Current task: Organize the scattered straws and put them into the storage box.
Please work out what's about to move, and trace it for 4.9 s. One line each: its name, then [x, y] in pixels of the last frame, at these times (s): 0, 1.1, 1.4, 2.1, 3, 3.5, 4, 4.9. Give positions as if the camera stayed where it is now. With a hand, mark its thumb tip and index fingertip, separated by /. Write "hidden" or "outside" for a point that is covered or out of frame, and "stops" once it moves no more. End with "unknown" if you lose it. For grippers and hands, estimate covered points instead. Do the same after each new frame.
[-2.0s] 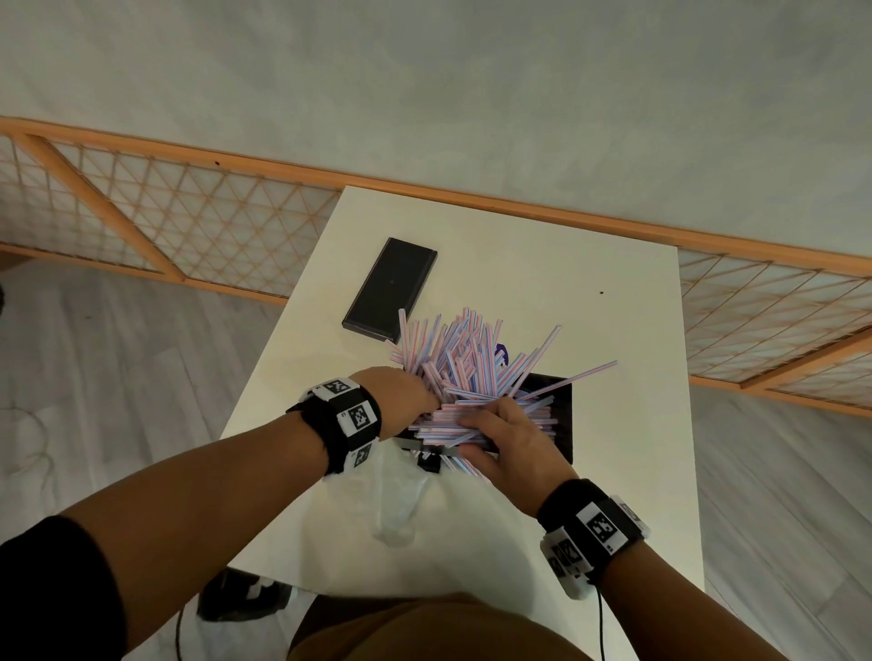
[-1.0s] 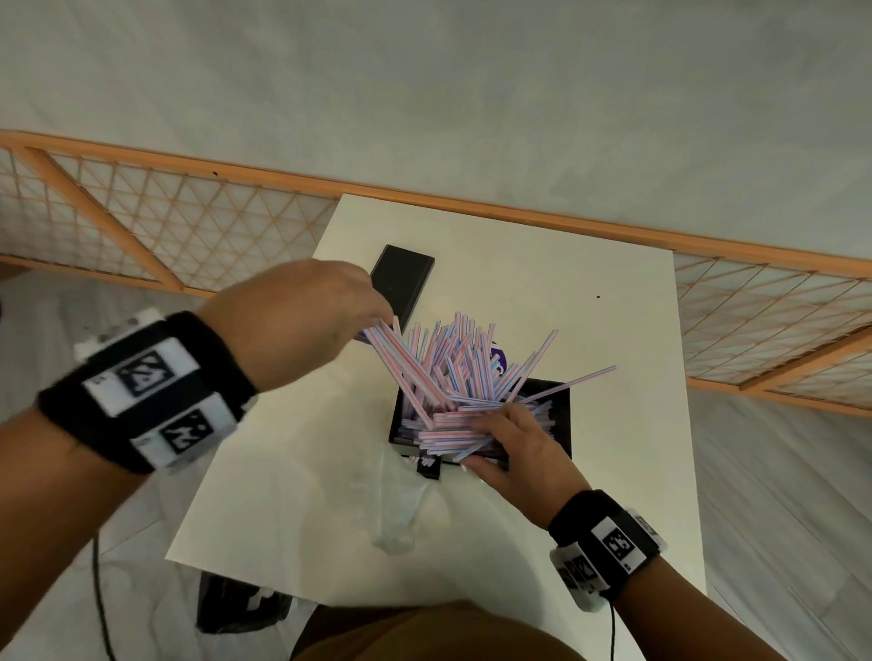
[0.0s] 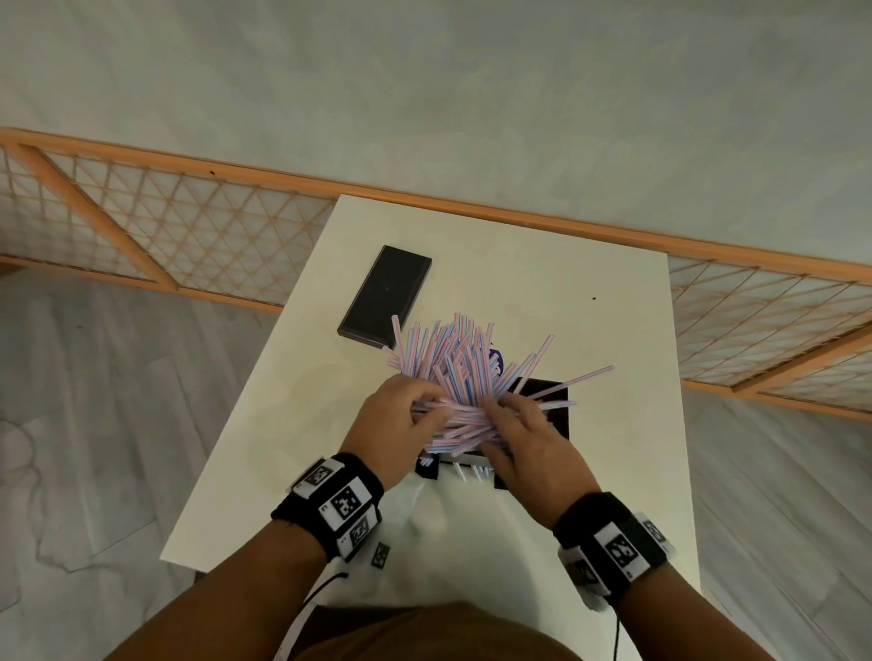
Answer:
pile of pink and blue striped straws: [459, 395] [464, 393] [464, 393] [465, 389] [465, 399] [455, 388] [452, 373] [462, 388]
left hand: [447, 406]/[443, 396] [445, 384]/[427, 404] [445, 397]/[429, 410] [404, 329]/[405, 338] [441, 398]/[417, 404] [482, 471]/[489, 430] [467, 438]/[482, 426] [442, 436]/[432, 417]
right hand: [486, 445]/[487, 404] [488, 441]/[478, 430] [487, 441]/[477, 430] [474, 425]/[472, 420] [491, 451]/[494, 404] [479, 484]/[481, 443] [480, 471]/[486, 424] [500, 424]/[490, 411]

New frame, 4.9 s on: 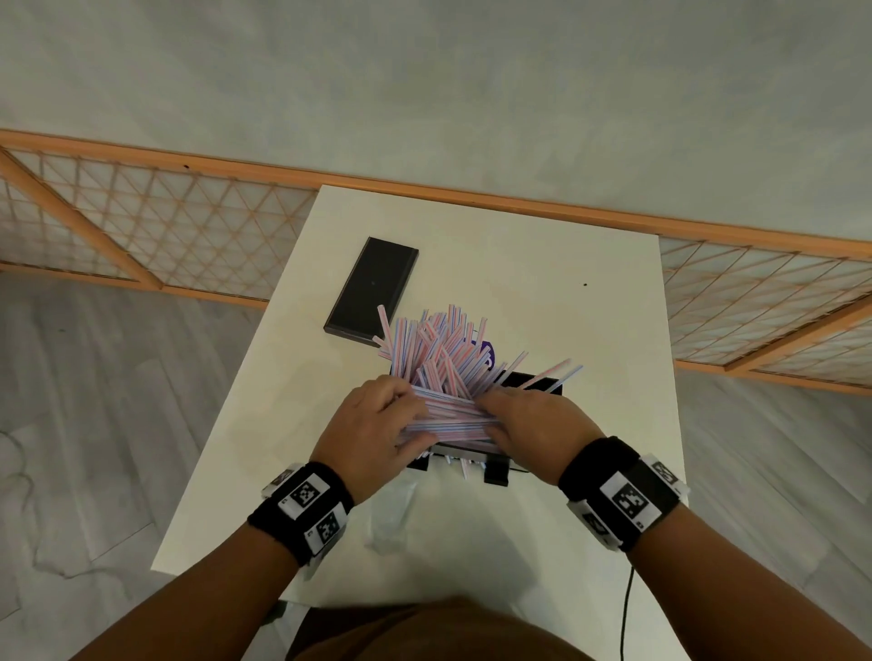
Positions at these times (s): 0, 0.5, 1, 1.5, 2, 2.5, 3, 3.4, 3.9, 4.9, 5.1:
pile of pink and blue striped straws: [447, 393] [456, 395] [449, 396] [440, 389] [451, 395] [447, 390] [490, 408] [490, 408] [469, 401] [465, 402] [456, 402]
small bunch of striped straws: hidden hidden hidden [483, 357] [527, 361] [548, 373] [558, 348] [610, 314] [485, 405] hidden hidden
left hand: [431, 437]/[421, 417] [440, 419]/[438, 405] [451, 432]/[455, 424] [453, 432]/[460, 423] [454, 424]/[455, 422] [527, 429]/[494, 358] [545, 372]/[525, 386] [537, 339]/[523, 345] [461, 408]/[451, 396] [450, 381]/[431, 347] [373, 388]/[347, 369]
right hand: [490, 421]/[481, 408] [554, 378]/[571, 351] [509, 348]/[522, 341] [462, 370]/[467, 361] [534, 343]/[533, 345] [568, 347]/[567, 349] [559, 339]/[561, 334] [644, 329]/[702, 275] [549, 427]/[540, 422] [586, 431]/[579, 413] [576, 476]/[569, 475]

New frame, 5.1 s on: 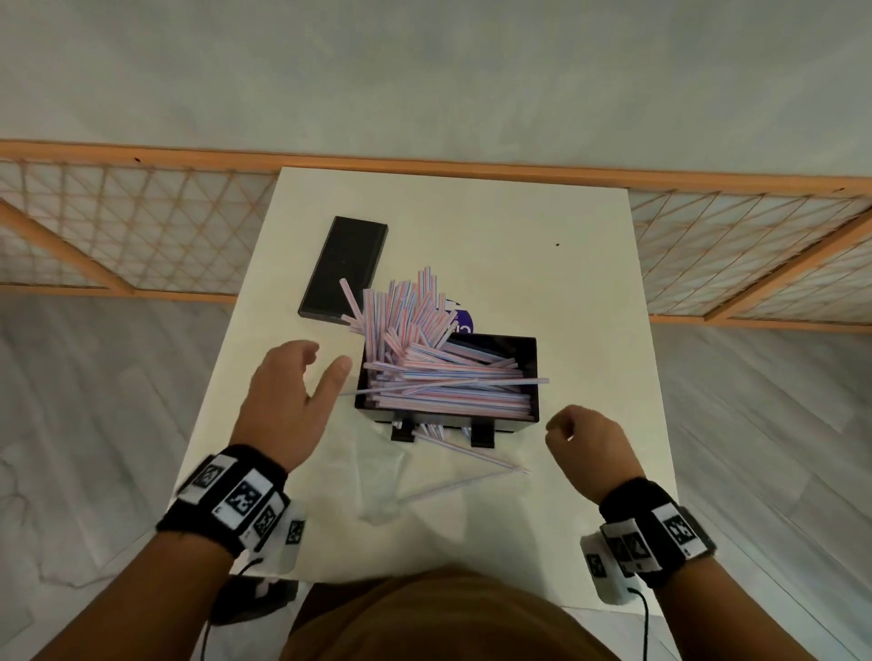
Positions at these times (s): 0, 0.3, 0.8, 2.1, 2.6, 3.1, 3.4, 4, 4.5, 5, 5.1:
pile of pink and blue striped straws: [433, 368] [433, 368] [430, 369] [425, 360] [427, 356] [424, 367] [423, 376] [413, 376] [431, 383] stops
black storage box: [450, 382] [450, 382] [450, 382] [450, 382] [448, 380] [452, 395] stops
small bunch of striped straws: hidden hidden hidden hidden hidden hidden hidden hidden [458, 323] [556, 268] [563, 267]
left hand: [345, 361]/[319, 346] [352, 389]/[346, 375] [376, 376]/[374, 372] [439, 409]/[446, 378] [444, 401]/[447, 372] [441, 419]/[438, 386] [426, 415]/[420, 385] [431, 422]/[438, 389] [433, 411]/[429, 363] [432, 402]/[426, 370] [423, 396]/[412, 366]
right hand: [556, 429]/[550, 428] [479, 505]/[470, 461] [469, 491]/[452, 465] [465, 398]/[470, 390] [458, 418]/[446, 396] [458, 425]/[449, 398] [452, 403]/[446, 382] [412, 364]/[427, 350] [452, 325]/[450, 316] [579, 246]/[578, 242] [585, 245]/[587, 239]

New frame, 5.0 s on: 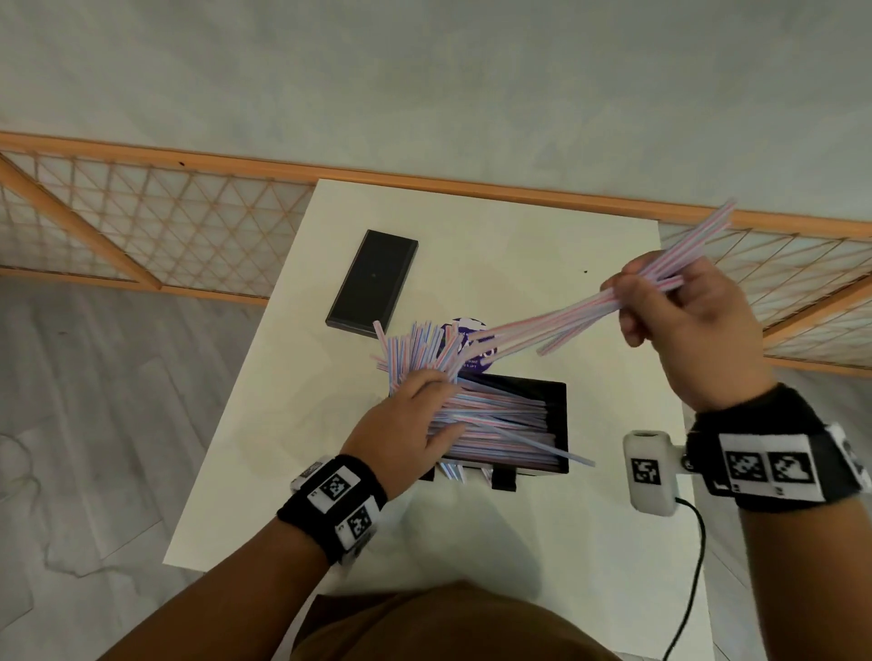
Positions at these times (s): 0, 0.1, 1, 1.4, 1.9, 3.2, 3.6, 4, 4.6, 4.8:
pile of pink and blue striped straws: [466, 406] [465, 407] [459, 405] [458, 405] [445, 403] [443, 404] [451, 402] [457, 403] [462, 407] [437, 406]
small bunch of striped straws: [599, 303] [607, 302] [486, 408] hidden hidden hidden hidden hidden hidden hidden
left hand: [461, 425]/[456, 391] [453, 417]/[444, 387] [451, 415]/[437, 386] [455, 423]/[446, 394] [422, 408]/[397, 373] [443, 442]/[410, 393] [459, 454]/[457, 403] [457, 437]/[452, 409] [461, 425]/[432, 390] [444, 422]/[417, 390]
right hand: [624, 283]/[624, 279] [630, 282]/[634, 277] [529, 407]/[526, 393] [499, 441]/[499, 383] [486, 416]/[489, 403] [486, 420]/[481, 400] [445, 364]/[454, 347] [465, 336]/[470, 336] [503, 362]/[505, 361] [453, 396]/[442, 388]

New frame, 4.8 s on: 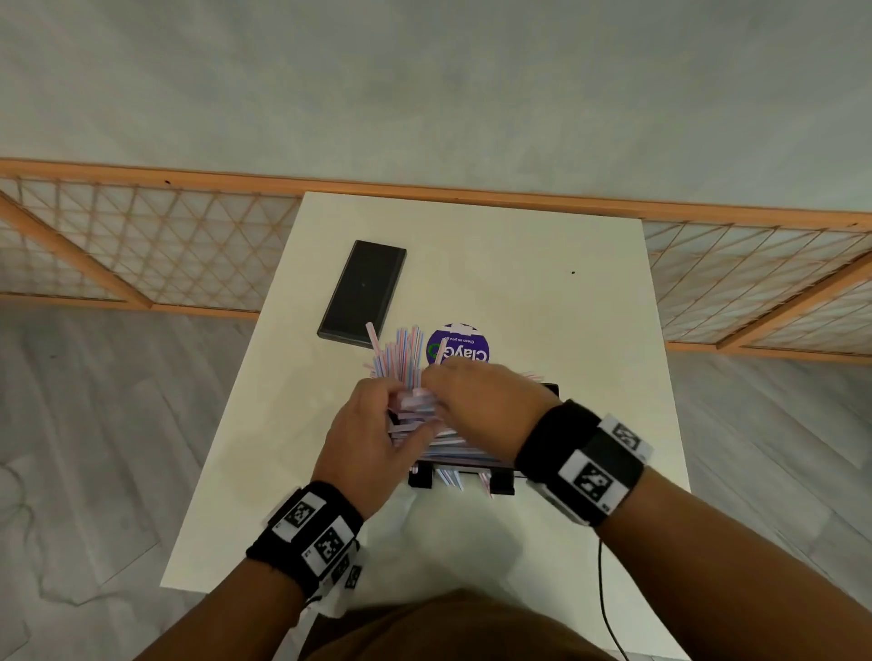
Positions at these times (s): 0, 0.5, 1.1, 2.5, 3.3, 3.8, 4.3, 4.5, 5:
pile of pink and blue striped straws: [429, 413] [443, 415] [458, 416] [456, 412] [441, 419] [436, 420] [436, 416] [440, 419] [452, 422]
left hand: [437, 428]/[409, 398] [431, 439]/[411, 398] [447, 420]/[441, 417] [449, 451]/[442, 456] [429, 459]/[404, 436] [400, 433]/[393, 412] [420, 453]/[427, 447] [429, 447]/[434, 430] [454, 444]/[455, 407]
right hand: [445, 402]/[434, 394] [486, 404]/[466, 380] [507, 361]/[505, 354] [532, 331]/[538, 331] [493, 439]/[506, 421] [485, 436]/[484, 432] [482, 434]/[475, 404] [467, 454]/[481, 413] [494, 464]/[491, 430]

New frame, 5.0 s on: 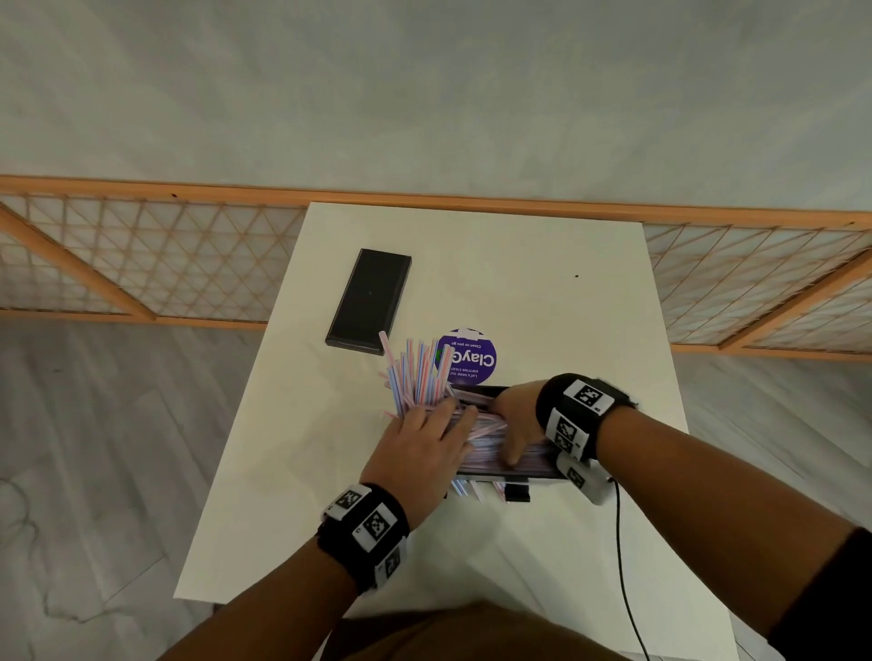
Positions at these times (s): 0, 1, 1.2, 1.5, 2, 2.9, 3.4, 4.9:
pile of pink and blue striped straws: [463, 425] [464, 439] [464, 437] [464, 432] [463, 434] [450, 432] [445, 432] [450, 414]
left hand: [467, 447]/[466, 410] [465, 460]/[451, 430] [466, 460]/[447, 435] [465, 455]/[459, 420] [449, 456]/[448, 413] [430, 450]/[429, 416] [385, 417]/[361, 418] [433, 379]/[427, 381]
right hand: [507, 466]/[502, 432] [480, 492]/[483, 449] [488, 485]/[485, 458] [495, 457]/[487, 422] [508, 476]/[501, 439] [488, 458]/[468, 410] [499, 440]/[491, 432] [484, 433]/[486, 418]

